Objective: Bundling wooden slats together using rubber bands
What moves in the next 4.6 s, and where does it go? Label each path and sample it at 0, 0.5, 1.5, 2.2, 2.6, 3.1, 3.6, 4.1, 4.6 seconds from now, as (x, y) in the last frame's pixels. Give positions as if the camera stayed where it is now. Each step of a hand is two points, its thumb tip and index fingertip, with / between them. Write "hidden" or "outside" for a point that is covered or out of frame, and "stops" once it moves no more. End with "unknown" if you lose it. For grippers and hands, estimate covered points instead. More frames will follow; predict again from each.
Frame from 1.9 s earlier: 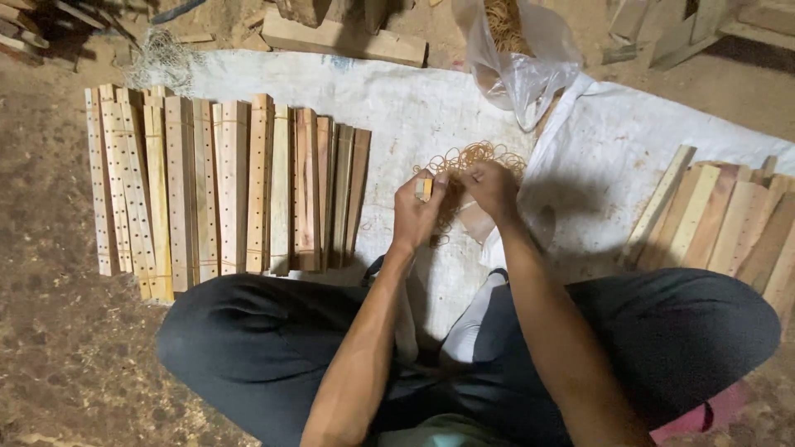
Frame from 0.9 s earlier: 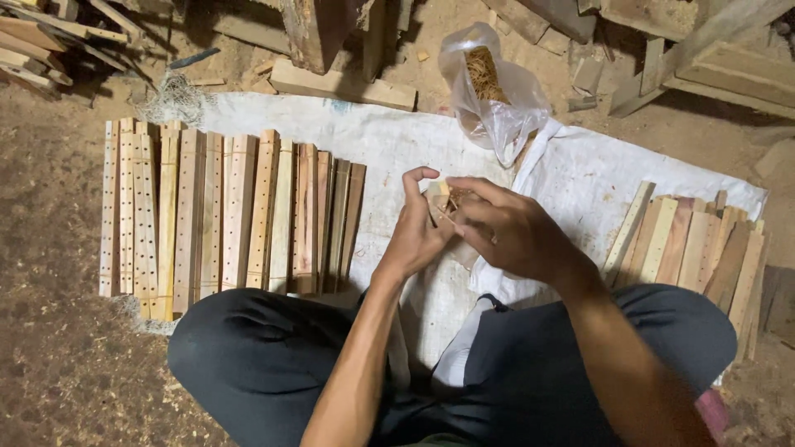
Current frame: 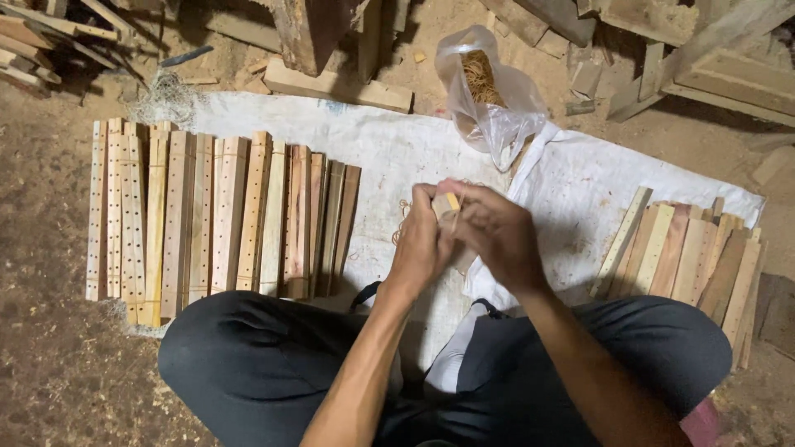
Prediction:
bundle of orange-tan wooden slats: (445, 214) (439, 210) (444, 199) (445, 213) (443, 223) (431, 223) (417, 214) (423, 211) (432, 240)
tan rubber band: hidden hidden hidden hidden hidden hidden (470, 208) (477, 193) (464, 207)
left hand: (457, 219)/(446, 202) (460, 216)/(442, 184) (451, 209)/(429, 159) (470, 220)/(461, 216) (463, 222)/(459, 216) (453, 217)/(447, 222) (437, 210)/(430, 215) (443, 206)/(435, 214) (463, 235)/(457, 217)
right hand: (453, 229)/(455, 182) (456, 225)/(462, 185) (467, 202)/(473, 171) (443, 217)/(451, 190) (447, 214)/(450, 203) (494, 170)/(493, 162) (475, 207)/(473, 208) (477, 193)/(480, 193) (471, 213)/(468, 207)

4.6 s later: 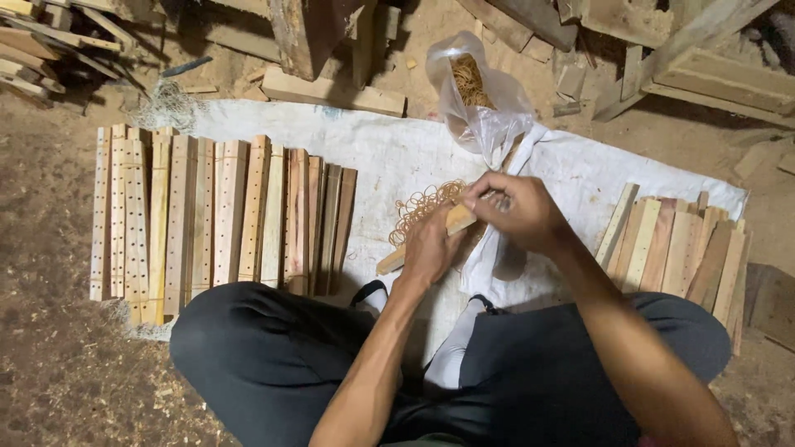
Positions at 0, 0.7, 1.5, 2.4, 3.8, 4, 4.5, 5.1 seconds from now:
bundle of orange-tan wooden slats: (432, 236) (414, 211) (439, 224) (429, 210) (433, 206) (427, 184) (434, 199) (410, 203)
tan rubber band: hidden hidden hidden hidden hidden (511, 157) (487, 158) (447, 157)
tan rubber band: (465, 201) (434, 217) (454, 216) (402, 170) hidden hidden hidden hidden
left hand: (463, 231)/(457, 214) (436, 194)/(430, 207) (465, 225)/(467, 200) (393, 173)/(412, 153) (395, 204)/(397, 196) (368, 211)/(354, 205) (384, 252)/(379, 250) (378, 259)/(375, 261)
right hand: (472, 207)/(469, 202) (454, 257)/(475, 265) (452, 228)/(449, 199) (442, 250)/(442, 222) (452, 222)/(446, 194) (495, 187)/(513, 130) (491, 158)/(483, 153) (450, 161)/(439, 148)

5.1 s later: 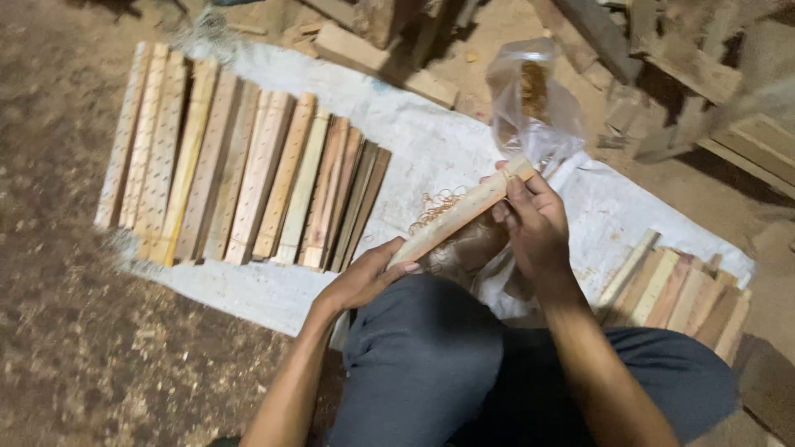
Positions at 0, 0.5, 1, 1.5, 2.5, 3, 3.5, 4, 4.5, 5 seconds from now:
bundle of orange-tan wooden slats: (460, 214) (338, 194) (301, 189) (300, 178) (498, 193) stops
pale greenish drilled wooden slat: (626, 271) (626, 271) (626, 271) (626, 271) (626, 271) (626, 271) (638, 266) (640, 276) (587, 314) (599, 294)
left hand: (412, 263)/(407, 264) (350, 266)/(331, 234) (310, 251)/(300, 228) (295, 243)/(297, 219) (516, 212)/(525, 200) (577, 288)/(587, 279) (588, 297)/(597, 284) (630, 294)/(657, 278) (628, 326)/(615, 311) (636, 325)/(634, 306)
right hand: (515, 180)/(502, 163) (340, 213)/(351, 190) (308, 196)/(324, 179) (313, 199)/(318, 174) (554, 237)/(553, 227) (606, 306)/(612, 303) (612, 309)/(643, 308) (640, 313)/(650, 320) (686, 343)/(660, 344) (628, 331)/(661, 344)

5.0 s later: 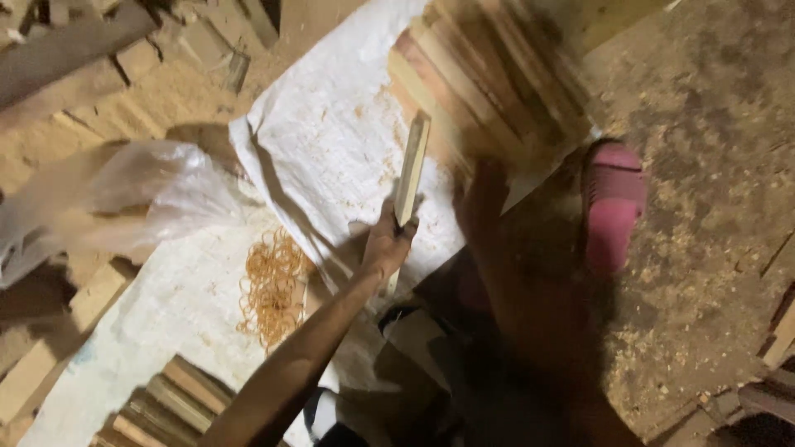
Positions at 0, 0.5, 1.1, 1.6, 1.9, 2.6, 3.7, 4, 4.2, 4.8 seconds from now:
pale greenish drilled wooden slat: (406, 192) (404, 183) (393, 192) (376, 186) (364, 182) (303, 199) (349, 319) (350, 319) (342, 318) (311, 357)
cream drilled wooden slat: (429, 106) (429, 106) (435, 113) (439, 117) (434, 135) (301, 191) (322, 338) (323, 338) (318, 337) (291, 377)
left hand: (423, 213)/(408, 194) (416, 212)/(403, 205) (406, 208)/(396, 202) (388, 198)/(384, 194) (374, 194)/(372, 193) (305, 209)/(296, 209) (353, 380)/(341, 364) (353, 387)/(348, 372) (340, 359)/(319, 339) (295, 353)/(289, 353)
right hand: (456, 174)/(477, 151) (453, 179)/(471, 158) (460, 172)/(476, 154) (465, 176)/(484, 150) (437, 197)/(455, 171) (330, 281)/(338, 244) (260, 377)/(226, 333) (254, 392)/(226, 346) (258, 393)/(235, 356) (302, 294)/(291, 291)

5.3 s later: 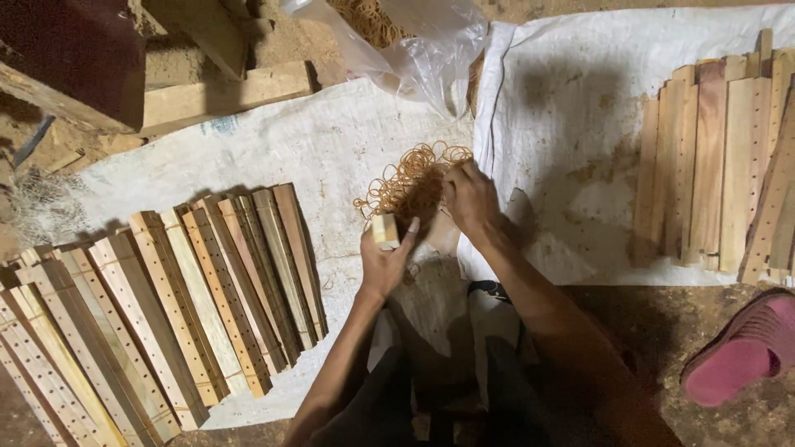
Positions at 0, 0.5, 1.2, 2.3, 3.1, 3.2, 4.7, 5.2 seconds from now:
pale greenish drilled wooden slat: (389, 231) (430, 228) (411, 216) (468, 254) (430, 244) (407, 249) (423, 262) (395, 248)
cream drilled wooden slat: (380, 232) (420, 230) (402, 217) (455, 257) (421, 244) (399, 251) (413, 263) (385, 251)
tan rubber band: (445, 181) (429, 214) (430, 243) (496, 227) (425, 247) (391, 237) hidden hidden
left hand: (416, 229)/(407, 229) (441, 235)/(434, 220) (434, 231)/(431, 228) (466, 267)/(462, 245) (458, 256)/(440, 228) (441, 238)/(422, 222) (457, 254)/(451, 235) (425, 235)/(412, 224)
right hand: (446, 182)/(447, 179) (435, 220)/(435, 215) (444, 287)/(461, 288) (519, 219)/(503, 187) (467, 273)/(470, 218) (462, 275)/(464, 220) (420, 273)/(421, 233) (467, 208)/(465, 200)

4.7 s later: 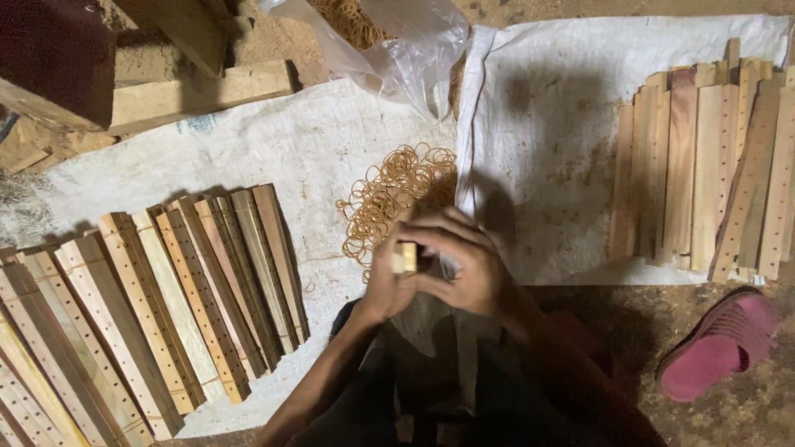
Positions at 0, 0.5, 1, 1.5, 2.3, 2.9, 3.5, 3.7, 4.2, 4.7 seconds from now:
pale greenish drilled wooden slat: (407, 258) (380, 245) (393, 235) (420, 235) (422, 230) (374, 217) (443, 239) (448, 238) (445, 252) (385, 211)
cream drilled wooden slat: (397, 260) (370, 247) (384, 237) (410, 237) (412, 232) (366, 220) (433, 241) (438, 242) (438, 257) (389, 220)
tan rubber band: hidden (445, 207) (453, 191) (426, 209) (419, 258) (404, 232) (419, 243) (431, 243) hidden hidden
left hand: (441, 251)/(435, 233) (411, 233)/(398, 221) (423, 224)/(414, 223) (438, 233)/(432, 214) (433, 237)/(424, 211) (394, 207)/(390, 212) (437, 241)/(447, 226) (439, 255)/(443, 221) (434, 266)/(429, 243) (375, 275)/(364, 244)
right hand: (404, 269)/(405, 229) (452, 207)/(450, 199) (453, 195)/(453, 188) (436, 207)/(434, 204) (432, 275)/(443, 274) (464, 248)/(448, 205) (410, 256)/(416, 217) (415, 257)/(419, 228) (426, 279)/(425, 240) (392, 208)/(398, 189)

